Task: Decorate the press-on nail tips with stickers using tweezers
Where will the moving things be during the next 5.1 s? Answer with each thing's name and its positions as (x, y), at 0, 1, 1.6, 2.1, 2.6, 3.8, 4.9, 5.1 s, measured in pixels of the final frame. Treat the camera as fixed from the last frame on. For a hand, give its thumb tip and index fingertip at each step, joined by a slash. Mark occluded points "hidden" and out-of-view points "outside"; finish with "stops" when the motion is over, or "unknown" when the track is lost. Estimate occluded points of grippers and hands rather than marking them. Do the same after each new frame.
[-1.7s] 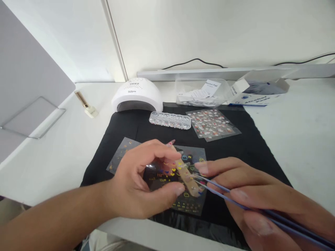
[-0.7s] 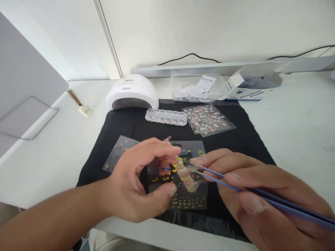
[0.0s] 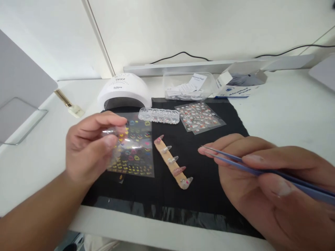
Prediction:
blue tweezers: (275, 178) hidden (274, 196) (292, 180) (273, 200) (255, 206) (243, 201) (244, 205)
clear sticker sheet with colorful hearts and doodles: (129, 146) (151, 164) (156, 167) (150, 157) (157, 162) (174, 170) stops
left hand: (122, 133)/(122, 120) (151, 158)/(159, 139) (156, 161)/(166, 147) (149, 151)/(155, 142) (154, 162)/(160, 142) (167, 172)/(179, 161) (169, 172)/(177, 172) (171, 173)/(177, 172)

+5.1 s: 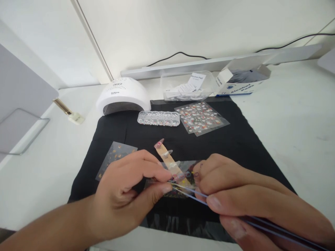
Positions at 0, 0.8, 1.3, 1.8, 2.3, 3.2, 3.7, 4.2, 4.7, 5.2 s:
blue tweezers: (250, 220) (250, 217) (263, 202) (276, 170) (261, 159) (239, 157) (292, 167) (247, 161) (237, 160) (234, 160)
clear sticker sheet with colorful hearts and doodles: (173, 178) (171, 181) (158, 169) (122, 144) (125, 136) stops
wooden holder strip with five press-on nails: (173, 167) (173, 167) (173, 167) (173, 167) (174, 175) (164, 170) (167, 170) (165, 170) (168, 167) (168, 167)
left hand: (170, 181)/(175, 182) (167, 181)/(174, 178) (154, 161)/(155, 156) (124, 130)/(120, 111) (151, 154)/(166, 134) (139, 165)/(158, 148) (141, 167)/(158, 146) (139, 171)/(157, 150) (165, 180)/(170, 175) (165, 181)/(172, 181)
right hand: (211, 206)/(205, 211) (212, 203)/(204, 215) (232, 197)/(218, 194) (210, 153)/(209, 157) (201, 147)/(203, 148) (194, 153)/(192, 160) (219, 158)/(214, 172) (201, 164)/(200, 171) (198, 164)/(194, 171) (197, 163)/(193, 170)

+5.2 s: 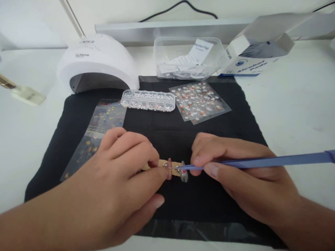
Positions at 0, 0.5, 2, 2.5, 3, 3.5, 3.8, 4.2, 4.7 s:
blue tweezers: (256, 162) (256, 163) (260, 155) (281, 152) (291, 148) (305, 151) (310, 148) (304, 143) hidden
clear sticker sheet with colorful hearts and doodles: (103, 129) (103, 129) (103, 129) (103, 129) (103, 129) (103, 129) (103, 129) (108, 115) (97, 106)
wooden holder strip with five press-on nails: (159, 166) (160, 166) (160, 166) (160, 166) (158, 165) (154, 173) stops
left hand: (154, 182)/(162, 182) (158, 185)/(167, 177) (158, 182)/(170, 174) (157, 182)/(173, 172) (157, 179)/(171, 173) (120, 134)/(129, 113) (101, 115)/(94, 106) (125, 118)/(100, 94) (111, 103)/(104, 75)
right hand: (197, 160)/(192, 172) (195, 160)/(193, 171) (204, 152)/(204, 162) (219, 143)/(220, 151) (216, 139)/(222, 144) (220, 141)/(224, 143) (228, 136)/(223, 137) (228, 136)/(219, 138) (259, 136)/(236, 140)

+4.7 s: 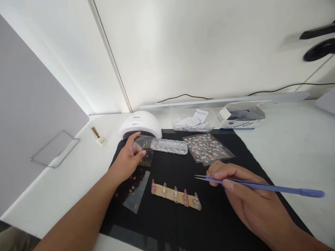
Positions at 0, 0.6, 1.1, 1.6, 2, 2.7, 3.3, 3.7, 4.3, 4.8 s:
blue tweezers: (259, 186) hidden (243, 244) (228, 236) (224, 237) (222, 231) (235, 227) (239, 227) (249, 238) (232, 224)
clear sticker sheet with colorful hearts and doodles: (140, 153) (164, 191) (173, 204) (173, 197) (173, 199) (173, 211) (173, 197) (169, 193) (170, 192) (157, 180)
left hand: (144, 150)/(141, 133) (163, 194)/(156, 186) (168, 208)/(168, 202) (169, 207)/(174, 189) (172, 210)/(176, 184) (175, 219)/(177, 185) (169, 207)/(172, 185) (165, 204)/(168, 181) (163, 199)/(166, 181) (153, 175)/(146, 162)

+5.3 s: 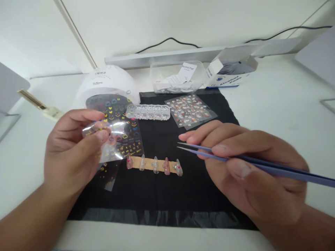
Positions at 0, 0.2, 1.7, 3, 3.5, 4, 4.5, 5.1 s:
blue tweezers: (254, 164) (254, 164) hidden hidden hidden (260, 208) (246, 194) (244, 198)
clear sticker sheet with colorful hearts and doodles: (114, 130) (114, 131) (138, 147) (148, 159) (154, 164) (154, 162) (149, 159) (150, 166)
left hand: (112, 126)/(99, 116) (116, 129)/(105, 118) (135, 160)/(132, 144) (143, 170)/(151, 147) (144, 172)/(154, 154) (139, 162)/(139, 143) (137, 159)/(136, 143) (147, 168)/(148, 148)
right hand: (229, 162)/(218, 155) (226, 165)/(213, 158) (213, 209)/(206, 222) (205, 210)/(199, 214) (212, 208)/(207, 216) (207, 203)/(199, 204) (207, 190)/(198, 190) (202, 194)/(190, 196)

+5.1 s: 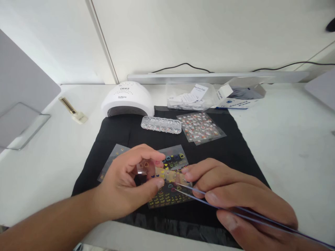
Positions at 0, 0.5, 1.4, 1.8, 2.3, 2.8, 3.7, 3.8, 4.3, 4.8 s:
blue tweezers: (246, 213) (240, 210) (227, 210) (220, 206) (221, 209) (225, 212) (228, 210) (228, 209) (227, 201) (229, 196)
clear sticker sheet with colorful hearts and doodles: (167, 178) (164, 179) (167, 178) (170, 176) (171, 178) (171, 179) (168, 184) (168, 185) (166, 190) (166, 190)
left hand: (163, 179)/(168, 162) (164, 183)/(174, 176) (162, 180)/(171, 179) (159, 179)/(168, 176) (156, 180)/(167, 180) (158, 182)/(171, 186) (161, 181)/(172, 181) (161, 181)/(172, 181) (162, 182)/(172, 179) (161, 180)/(168, 178)
right hand: (211, 207)/(204, 206) (207, 207)/(199, 201) (205, 205)/(196, 203) (208, 203)/(197, 210) (207, 200)/(193, 213) (208, 226)/(203, 223) (205, 205)/(196, 211) (203, 203)/(193, 208) (205, 194)/(192, 200) (210, 198)/(195, 192)

